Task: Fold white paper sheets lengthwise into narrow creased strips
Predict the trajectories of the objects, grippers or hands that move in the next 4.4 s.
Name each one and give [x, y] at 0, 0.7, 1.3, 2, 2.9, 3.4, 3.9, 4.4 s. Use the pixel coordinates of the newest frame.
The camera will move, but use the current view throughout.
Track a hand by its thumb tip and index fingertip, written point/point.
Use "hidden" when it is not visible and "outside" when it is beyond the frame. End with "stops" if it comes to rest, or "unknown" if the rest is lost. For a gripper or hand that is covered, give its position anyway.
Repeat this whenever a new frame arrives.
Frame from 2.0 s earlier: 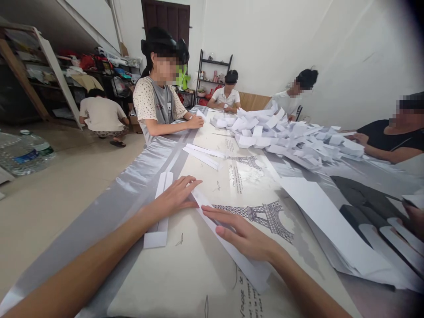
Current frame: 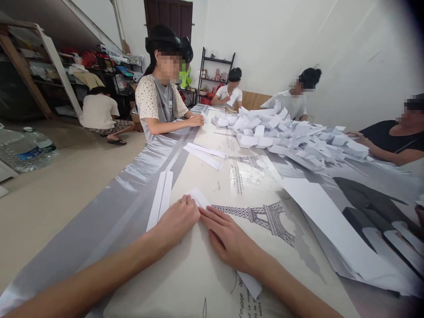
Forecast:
white paper strip: [224, 239] [223, 239] [222, 239] [225, 235] [229, 241] [226, 239] [220, 231] [211, 221]
left hand: [185, 211]/[191, 212] [185, 211]/[187, 217] [198, 212]/[197, 210] [216, 217]/[198, 204] [216, 220]/[197, 191] [207, 210]/[196, 189] [196, 196]/[189, 181] [179, 188]/[185, 176]
right hand: [214, 232]/[196, 211] [213, 232]/[196, 211] [218, 258]/[207, 228] [240, 285]/[227, 252] unknown

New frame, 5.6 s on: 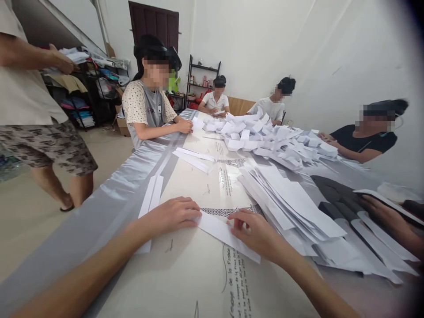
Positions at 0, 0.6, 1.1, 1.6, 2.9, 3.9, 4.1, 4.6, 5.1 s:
white paper strip: [219, 229] [215, 220] [218, 227] [218, 233] [218, 234] [218, 234] [219, 233] [220, 234] [223, 236]
left hand: [199, 223]/[201, 221] [209, 234]/[207, 238] [205, 220]/[206, 218] [198, 221]/[200, 217] [196, 216]/[200, 204] [195, 216]/[199, 201] [195, 216]/[198, 201] [208, 213]/[198, 206] [209, 214]/[199, 206]
right hand: [234, 228]/[228, 226] [225, 206]/[217, 209] [218, 215]/[212, 208] [211, 225]/[201, 209] [213, 233]/[200, 212] [211, 235]/[199, 214] [211, 239]/[200, 215] [237, 270]/[222, 241] [257, 285]/[239, 258]

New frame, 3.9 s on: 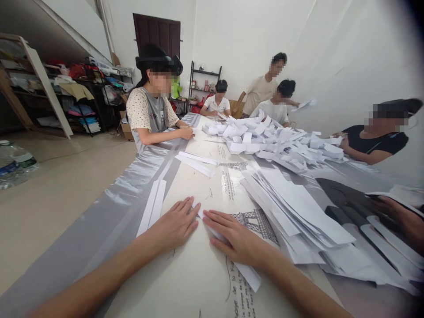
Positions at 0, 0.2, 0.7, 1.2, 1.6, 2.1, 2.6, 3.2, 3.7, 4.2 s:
white paper strip: [221, 240] [222, 239] [224, 240] [227, 243] [226, 241] [226, 241] [225, 239] [225, 242] [224, 241] [213, 228]
left hand: [198, 222]/[201, 206] [198, 222]/[201, 205] [211, 218]/[201, 211] [212, 219]/[202, 210] [212, 219]/[201, 211] [211, 222]/[203, 208] [209, 229]/[201, 206] [211, 218]/[200, 198] [214, 225]/[197, 209] [201, 228]/[200, 228]
right hand: [214, 241]/[202, 219] [214, 245]/[203, 220] [241, 278]/[226, 247] [263, 294]/[243, 266] outside/[259, 287] [219, 225]/[209, 217] [234, 237]/[214, 228] [217, 221]/[219, 230] [215, 225]/[219, 236] [226, 233]/[222, 234]

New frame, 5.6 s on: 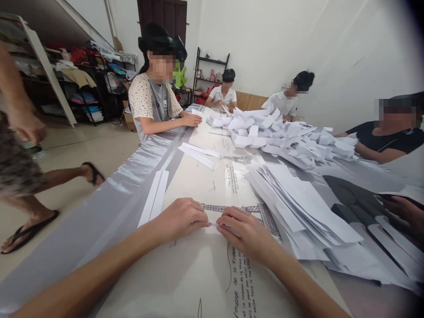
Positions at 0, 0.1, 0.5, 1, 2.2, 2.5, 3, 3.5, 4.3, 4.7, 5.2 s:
white paper strip: [213, 225] [215, 227] [214, 224] [209, 208] [208, 196] [208, 196] [216, 222] [217, 222] [206, 224] [203, 225] [202, 223]
folded white paper strip: [154, 201] [154, 201] [154, 201] [154, 201] [154, 201] [154, 201] [154, 201] [185, 219] [186, 218] [185, 219] [182, 219]
left hand: [212, 223]/[200, 231] [212, 223]/[200, 232] [205, 219]/[193, 233] [184, 191]/[182, 197] [185, 179]/[181, 185] [184, 177]/[176, 187] [175, 174]/[174, 179] [201, 197]/[203, 188] [202, 199]/[202, 190] stops
right hand: [221, 226]/[220, 232] [221, 226]/[221, 234] [226, 223]/[230, 238] [232, 217]/[231, 224] [231, 213]/[232, 214] [233, 213]/[238, 218] [221, 226]/[212, 214] [216, 219]/[211, 213] [217, 251]/[208, 256] [207, 271]/[202, 274] [201, 268]/[196, 270]

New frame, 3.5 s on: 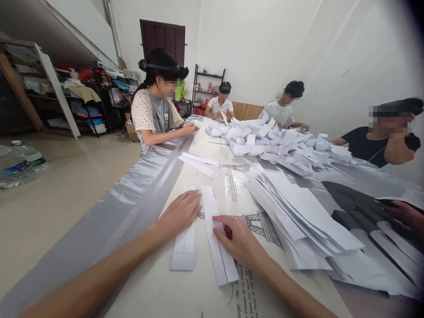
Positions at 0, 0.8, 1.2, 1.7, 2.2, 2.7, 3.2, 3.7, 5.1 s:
white paper strip: [217, 231] [207, 235] [204, 235] [203, 233] [202, 234] [203, 232] [203, 229] [203, 228] [209, 208]
left hand: [201, 206]/[204, 197] [203, 209]/[203, 200] [203, 210]/[203, 199] [203, 210]/[202, 200] [202, 209]/[203, 200] [203, 209]/[202, 201] [202, 209]/[202, 200] [203, 209]/[202, 200] [208, 237]/[205, 245]
right hand: [217, 229]/[211, 223] [218, 262]/[210, 267] [209, 283]/[203, 287] [202, 280]/[197, 282] [200, 280]/[198, 287] [198, 271]/[196, 279] [197, 263]/[196, 269] [200, 264]/[200, 272] [225, 240]/[224, 243]

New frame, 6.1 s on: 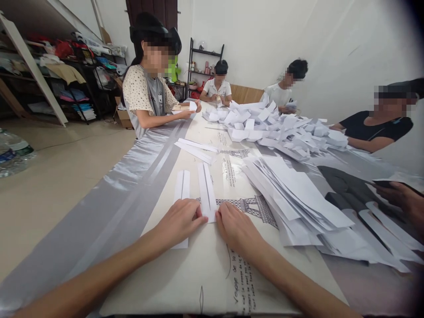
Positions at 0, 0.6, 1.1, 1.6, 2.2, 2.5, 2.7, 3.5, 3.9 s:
white paper strip: [207, 192] [207, 192] [205, 190] [205, 190] [202, 187] [190, 168] [196, 184] [177, 178] [184, 180]
folded white paper strip: [181, 205] [181, 205] [181, 205] [181, 205] [181, 205] [171, 202] [195, 161] [200, 146] [200, 146]
left hand: [205, 216]/[198, 219] [208, 218]/[213, 212] [202, 226]/[213, 223] [210, 242]/[212, 230] [200, 211]/[205, 219] [180, 182]/[189, 184] [200, 210]/[208, 207] [190, 194]/[195, 200] [196, 202]/[198, 207]
right hand: [220, 214]/[221, 223] [221, 214]/[224, 223] [222, 212]/[223, 218] [225, 236]/[214, 219] [161, 315]/[161, 267] [191, 249]/[180, 235] [207, 179]/[201, 178] [203, 197]/[193, 191] [206, 201]/[206, 204]

